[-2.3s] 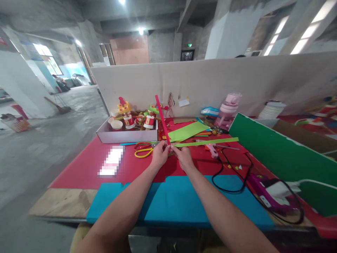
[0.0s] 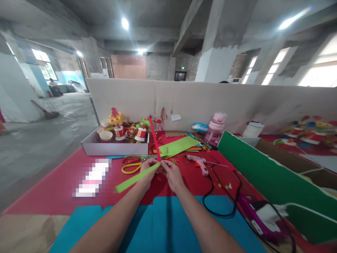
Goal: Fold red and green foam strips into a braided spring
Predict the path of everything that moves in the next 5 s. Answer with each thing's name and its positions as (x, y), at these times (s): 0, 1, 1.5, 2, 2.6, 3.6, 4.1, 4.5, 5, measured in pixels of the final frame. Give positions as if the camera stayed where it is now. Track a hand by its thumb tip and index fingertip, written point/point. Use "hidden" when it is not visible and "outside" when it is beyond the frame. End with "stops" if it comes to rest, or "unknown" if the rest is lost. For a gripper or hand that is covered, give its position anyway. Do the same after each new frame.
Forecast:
red foam strip: (155, 139) (165, 139) (168, 135) (170, 135) (173, 139) (182, 143) (185, 148) (188, 151) (192, 157)
green foam strip: (138, 177) (132, 165) (129, 164) (130, 167) (132, 159) (134, 149) (139, 146) (150, 141) (150, 140)

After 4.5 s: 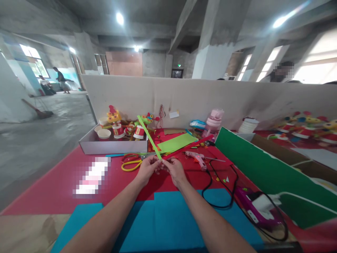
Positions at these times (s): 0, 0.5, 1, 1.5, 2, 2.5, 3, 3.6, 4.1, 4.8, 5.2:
red foam strip: (187, 147) (191, 152) (191, 151) (193, 150) (198, 152) (195, 154) (190, 147) (159, 169) (150, 163) (137, 161) (137, 161)
green foam strip: (150, 138) (150, 137) (149, 137) (151, 135) (155, 133) (153, 133) (152, 134) (152, 135) (156, 133) (164, 135) (168, 132)

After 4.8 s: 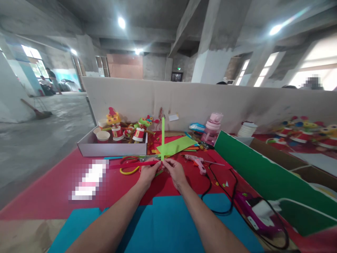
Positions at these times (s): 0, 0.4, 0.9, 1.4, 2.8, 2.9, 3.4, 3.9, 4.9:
red foam strip: (135, 164) (135, 165) (139, 150) (137, 153) (154, 149) (160, 144) (156, 142) stops
green foam strip: (163, 138) (167, 135) (177, 140) (181, 139) (187, 139) (195, 141) (192, 155) (187, 152) (193, 170)
left hand: (162, 162)/(160, 164) (163, 162)/(161, 165) (162, 162)/(159, 168) (161, 160)/(159, 166) (127, 144)/(126, 148) (130, 144)/(130, 147) (163, 161)/(162, 162) (162, 161)/(159, 164) (164, 164)/(162, 165)
right hand: (162, 161)/(162, 161) (162, 162)/(163, 163) (162, 163)/(163, 164) (164, 163)/(164, 163) (173, 159)/(176, 161) (175, 157)/(177, 159) (164, 161)/(164, 160) stops

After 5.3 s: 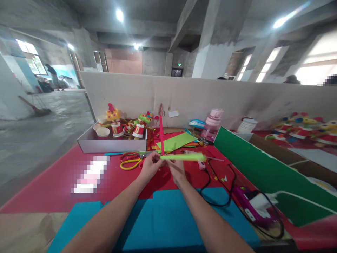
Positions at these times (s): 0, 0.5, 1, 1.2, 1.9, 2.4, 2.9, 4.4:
red foam strip: (162, 135) (167, 133) (169, 134) (168, 137) (168, 136) (176, 140) (182, 143) (184, 151)
green foam strip: (183, 157) (173, 148) (138, 155) (136, 151) (135, 149) (140, 143) (147, 139) (157, 139)

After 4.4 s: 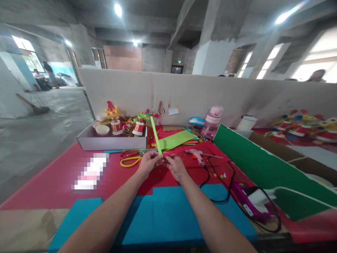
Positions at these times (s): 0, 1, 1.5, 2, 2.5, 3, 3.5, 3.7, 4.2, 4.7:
red foam strip: (184, 148) (140, 177) (152, 161) (136, 162) (137, 161) (137, 160) (137, 159) (137, 157) (144, 139) (151, 137)
green foam strip: (156, 136) (156, 136) (160, 139) (163, 138) (166, 139) (165, 132) (165, 132) (166, 135) (178, 136) (185, 142)
left hand: (163, 155)/(160, 158) (163, 156)/(160, 158) (169, 161)/(166, 157) (163, 155)/(161, 158) stops

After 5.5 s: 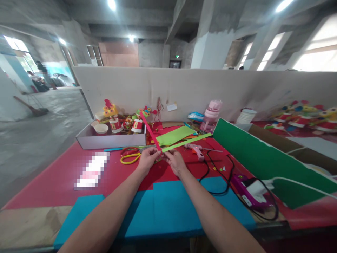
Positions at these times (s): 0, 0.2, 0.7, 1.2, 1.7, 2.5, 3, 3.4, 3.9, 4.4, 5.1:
red foam strip: (151, 131) (150, 131) (151, 131) (155, 132) (158, 131) (162, 128) (164, 129) (170, 127) (177, 131) (183, 135) (184, 153)
green foam strip: (186, 142) (190, 144) (138, 170) (139, 162) (135, 152) (136, 153) (134, 155) (134, 145) (140, 138) (143, 133) (146, 134)

